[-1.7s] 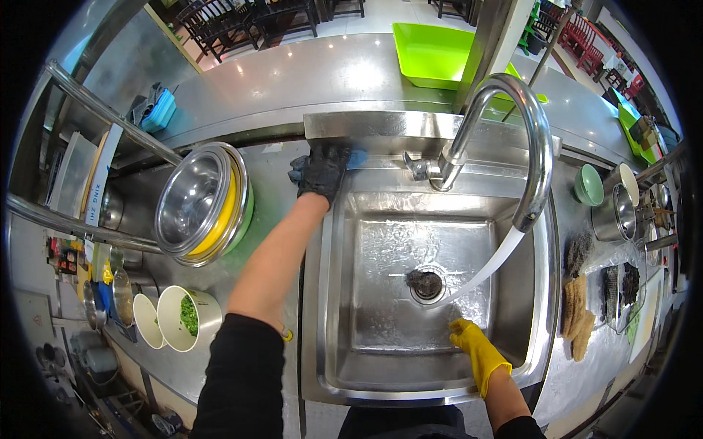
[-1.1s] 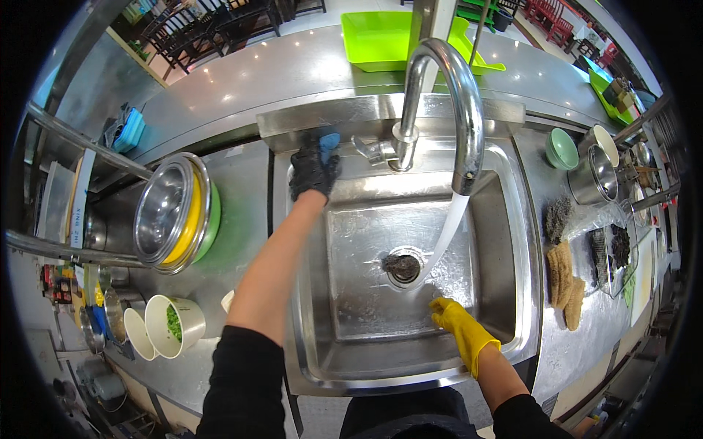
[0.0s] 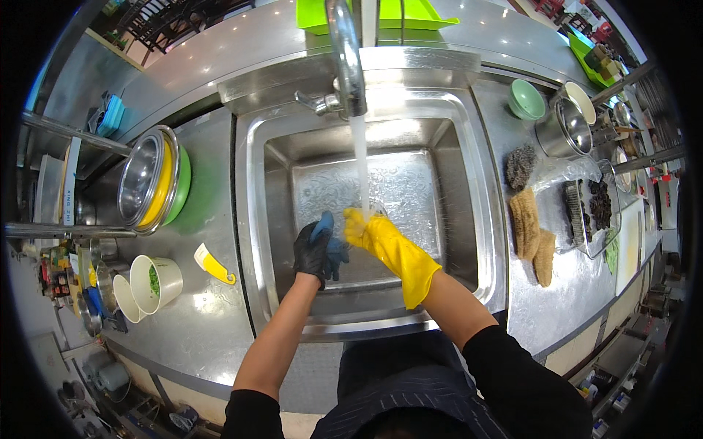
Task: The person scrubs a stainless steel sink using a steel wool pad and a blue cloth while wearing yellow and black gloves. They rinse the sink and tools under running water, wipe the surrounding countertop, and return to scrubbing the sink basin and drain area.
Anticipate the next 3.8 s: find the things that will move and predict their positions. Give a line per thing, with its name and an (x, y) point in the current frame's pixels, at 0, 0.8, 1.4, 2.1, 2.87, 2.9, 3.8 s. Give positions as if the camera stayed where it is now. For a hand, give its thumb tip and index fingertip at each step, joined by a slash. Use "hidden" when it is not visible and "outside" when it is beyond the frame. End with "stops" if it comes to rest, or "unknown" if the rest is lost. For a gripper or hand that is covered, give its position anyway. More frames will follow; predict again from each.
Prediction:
blue cleaning cloth: (331, 240) (403, 155) (432, 114) (478, 273) (282, 309) (283, 308) (251, 207)
left hand: (330, 227)/(329, 222) (320, 237)/(321, 233) (360, 214)/(367, 209) (344, 223)/(355, 224) (244, 264)/(261, 260) (243, 263)/(260, 260) (278, 290)/(271, 273)
right hand: (353, 217)/(350, 213) (408, 166)/(402, 149) (445, 129)/(437, 115) (478, 287)/(482, 273) (290, 318)/(290, 301) (290, 316)/(290, 298) (258, 217)/(253, 206)

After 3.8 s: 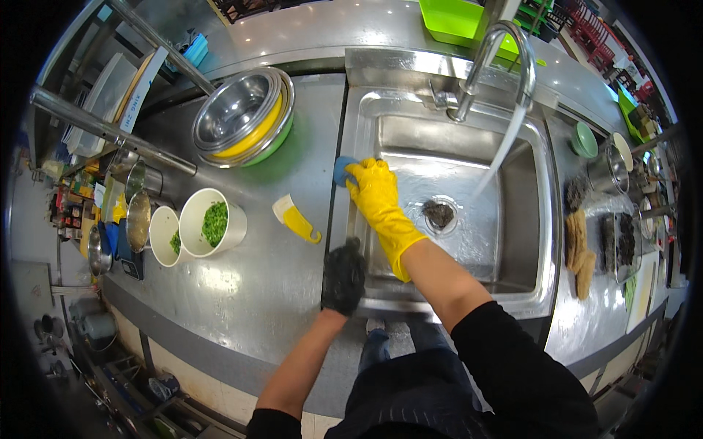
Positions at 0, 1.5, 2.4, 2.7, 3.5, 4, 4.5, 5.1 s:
blue cleaning cloth: (346, 171) (387, 104) (437, 226) (445, 226) (433, 231) (426, 232) (420, 236) (453, 212)
steel wool pad: (437, 213) (437, 213) (437, 213) (437, 213) (437, 213) (437, 213) (440, 216) (467, 229)
left hand: (357, 260)/(355, 241) (376, 271)/(368, 257) (404, 247)/(392, 235) (430, 219)/(433, 230) (422, 218)/(426, 223) (431, 225)/(426, 222) (421, 231)/(415, 227) (441, 196)/(439, 199)
right hand: (351, 183)/(349, 171) (396, 103)/(390, 93) (448, 223)/(453, 221) (451, 227)/(453, 219) (429, 226)/(433, 224) (441, 222)/(440, 213) (437, 221)/(436, 214) (469, 225)/(470, 221)

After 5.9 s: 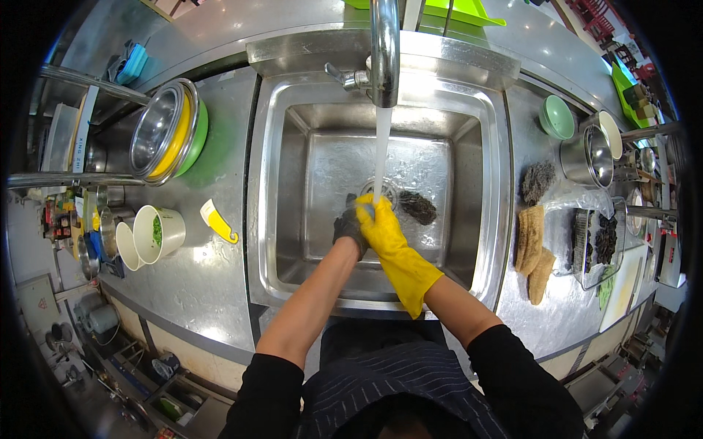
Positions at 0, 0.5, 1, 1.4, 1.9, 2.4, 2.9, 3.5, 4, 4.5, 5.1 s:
blue cleaning cloth: (355, 204) (370, 223) (363, 217) (369, 204) (368, 207) (366, 222) (319, 246) (330, 243) (327, 251) (377, 268) (372, 267)
steel wool pad: (417, 206) (417, 206) (417, 206) (417, 206) (417, 206) (417, 206) (408, 207) (412, 196) (414, 197) (397, 223) (387, 220)
chrome faucet lever handle: (341, 76) (341, 76) (376, 81) (353, 81) stops
left hand: (356, 198)/(367, 201) (359, 203)/(369, 207) (336, 206)/(353, 208) (381, 202)/(376, 199) (362, 206)/(360, 208) (370, 225)/(354, 208) (318, 238)/(316, 231) (323, 236)/(316, 228) (330, 243)/(321, 227) (386, 241)/(391, 229) (376, 240)/(380, 228)
right hand: (360, 212)/(362, 201) (364, 192)/(359, 192) (341, 77)/(342, 72) (382, 185)/(381, 164) (364, 206)/(364, 200) (362, 209)/(358, 211) (409, 219)/(412, 201) (435, 186)/(409, 171) (407, 202)/(410, 177) (402, 237)/(389, 223) (397, 209)/(381, 201)

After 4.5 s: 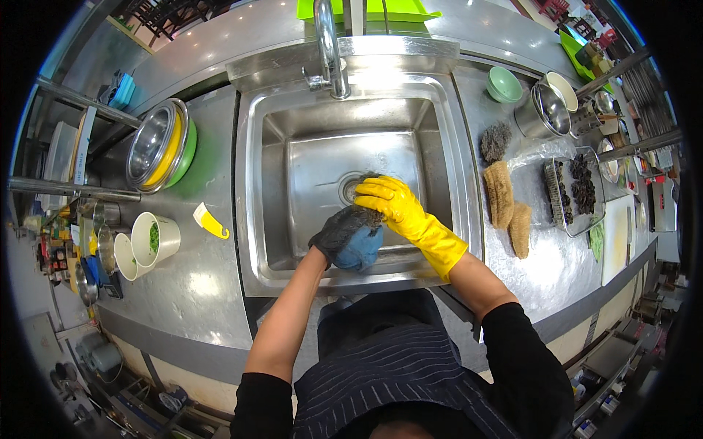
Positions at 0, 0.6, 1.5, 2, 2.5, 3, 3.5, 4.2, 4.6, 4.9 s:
blue cleaning cloth: (359, 247) (355, 248) (330, 215) (305, 235) (265, 291) (264, 342) (266, 334) (268, 363) (309, 413) (381, 436)
steel wool pad: (367, 194) (360, 197) (382, 199) (356, 211) (366, 204) (364, 220) (371, 246) (394, 221) (270, 283) (235, 302)
left hand: (363, 218)/(366, 209) (354, 221)/(357, 211) (329, 205)/(320, 202) (291, 220)/(293, 223) (280, 291)/(281, 289) (247, 347)/(253, 328) (257, 344)/(260, 323) (257, 368)/(258, 361) (315, 419)/(314, 415) (372, 437)/(373, 434)
right hand: (375, 209)/(360, 196) (366, 185)/(352, 183) (376, 187)/(370, 189) (354, 198)/(348, 201) (369, 193)/(353, 192) (369, 208)/(358, 208) (375, 232)/(362, 231) (388, 214)/(371, 209) (261, 278)/(247, 273) (226, 299)/(220, 295)

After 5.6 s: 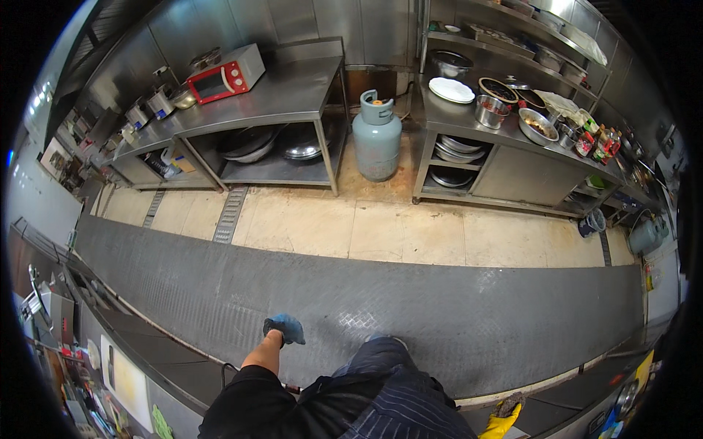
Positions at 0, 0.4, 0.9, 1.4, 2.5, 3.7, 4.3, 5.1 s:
blue cleaning cloth: (288, 328) (306, 322) (305, 304) (337, 260) (509, 249) (491, 287) (498, 304) outside
steel wool pad: (509, 405) (504, 417) (493, 403) (480, 407) outside outside outside outside
left hand: (299, 340)/(293, 337) (305, 325)/(305, 324) (306, 300)/(301, 297) (331, 249)/(327, 242) (512, 225)/(520, 234) (499, 265)/(503, 288) (513, 287)/(510, 307) outside
right hand: (519, 406)/(520, 397) (516, 406)/(515, 398) (504, 392)/(506, 385) (492, 405)/(487, 398) outside outside outside outside

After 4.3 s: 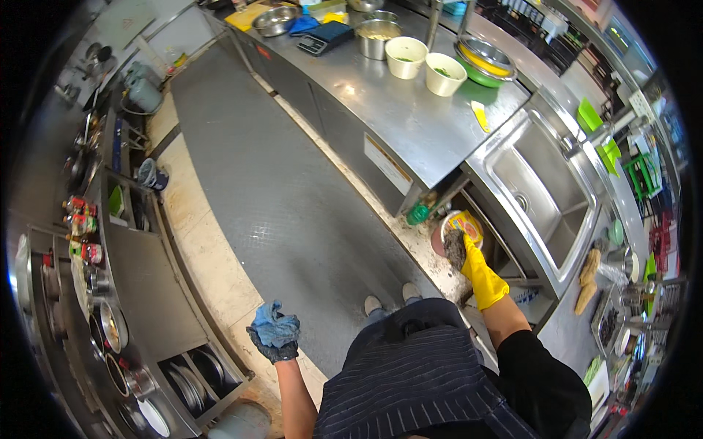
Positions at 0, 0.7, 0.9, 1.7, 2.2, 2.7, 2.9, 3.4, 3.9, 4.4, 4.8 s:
blue cleaning cloth: (274, 327) (404, 133) (431, 157) (352, 67) (357, 66) (419, 128) (373, 85) (305, 63) (348, 94) (320, 23) (357, 61)
steel wool pad: (455, 248) (483, 253) (487, 252) (472, 213) (465, 217) (466, 218) (470, 226) (468, 224) (464, 218) (479, 232) (471, 216)
left hand: (250, 326)/(267, 308) (417, 146)/(401, 123) (442, 174)/(441, 150) (354, 69)/(352, 59) (364, 75)/(359, 63) (410, 130)/(421, 125) (367, 91)/(372, 87) (303, 68)/(309, 62) (342, 102)/(344, 92) (323, 28)/(322, 24) (351, 57)/(357, 54)
right hand: (470, 235)/(459, 234) (490, 239)/(481, 237) (495, 239)/(488, 237) (484, 203)/(476, 203) (477, 203)/(470, 206) (476, 206)/(468, 206) (480, 217)/(473, 217) (478, 213)/(471, 214) (475, 208)/(467, 208) (493, 225)/(485, 220) (488, 213)/(482, 204)

